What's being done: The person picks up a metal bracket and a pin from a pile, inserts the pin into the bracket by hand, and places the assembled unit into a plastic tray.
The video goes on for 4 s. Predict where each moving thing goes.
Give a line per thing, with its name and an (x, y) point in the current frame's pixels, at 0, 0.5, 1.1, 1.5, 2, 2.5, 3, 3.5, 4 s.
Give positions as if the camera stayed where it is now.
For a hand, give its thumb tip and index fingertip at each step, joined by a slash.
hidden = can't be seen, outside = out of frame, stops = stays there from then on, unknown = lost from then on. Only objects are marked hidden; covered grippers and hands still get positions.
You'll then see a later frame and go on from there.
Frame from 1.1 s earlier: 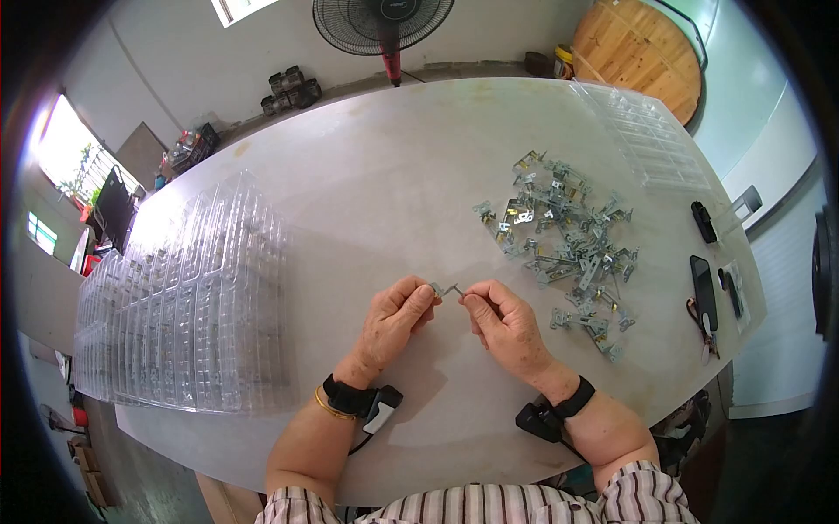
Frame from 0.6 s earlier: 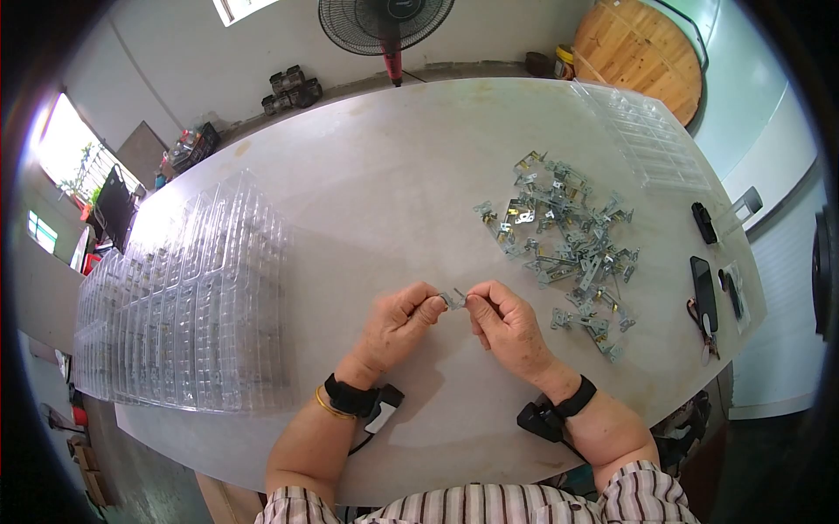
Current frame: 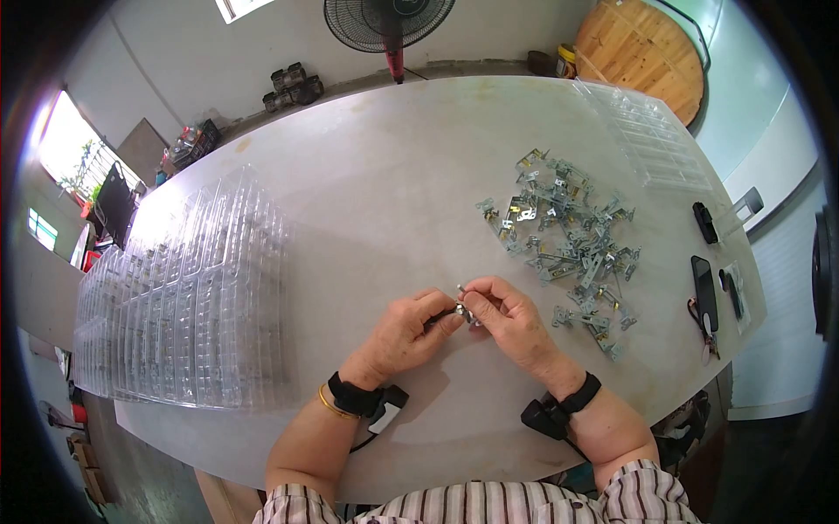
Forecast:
silver metal bracket: (458, 313) (452, 308) (454, 275) (455, 279) (458, 282) (453, 284) (445, 279) stops
thin dark metal pin: (463, 291) (469, 288) (480, 274) (465, 289) (458, 298) (466, 291) (465, 288) (468, 286) (477, 278)
left hand: (459, 319)/(453, 312) (459, 312)/(454, 300) (442, 295)/(446, 285) (450, 303)/(446, 284) (448, 299)/(446, 282) (442, 303)/(438, 288) (437, 295)/(431, 285) stops
right hand: (468, 296)/(463, 294) (475, 292)/(469, 294) (488, 281)/(484, 280) (473, 297)/(473, 296) (467, 304)/(469, 307) (474, 295)/(472, 302) (474, 295)/(472, 302) (476, 292)/(474, 302) (484, 282)/(480, 293)

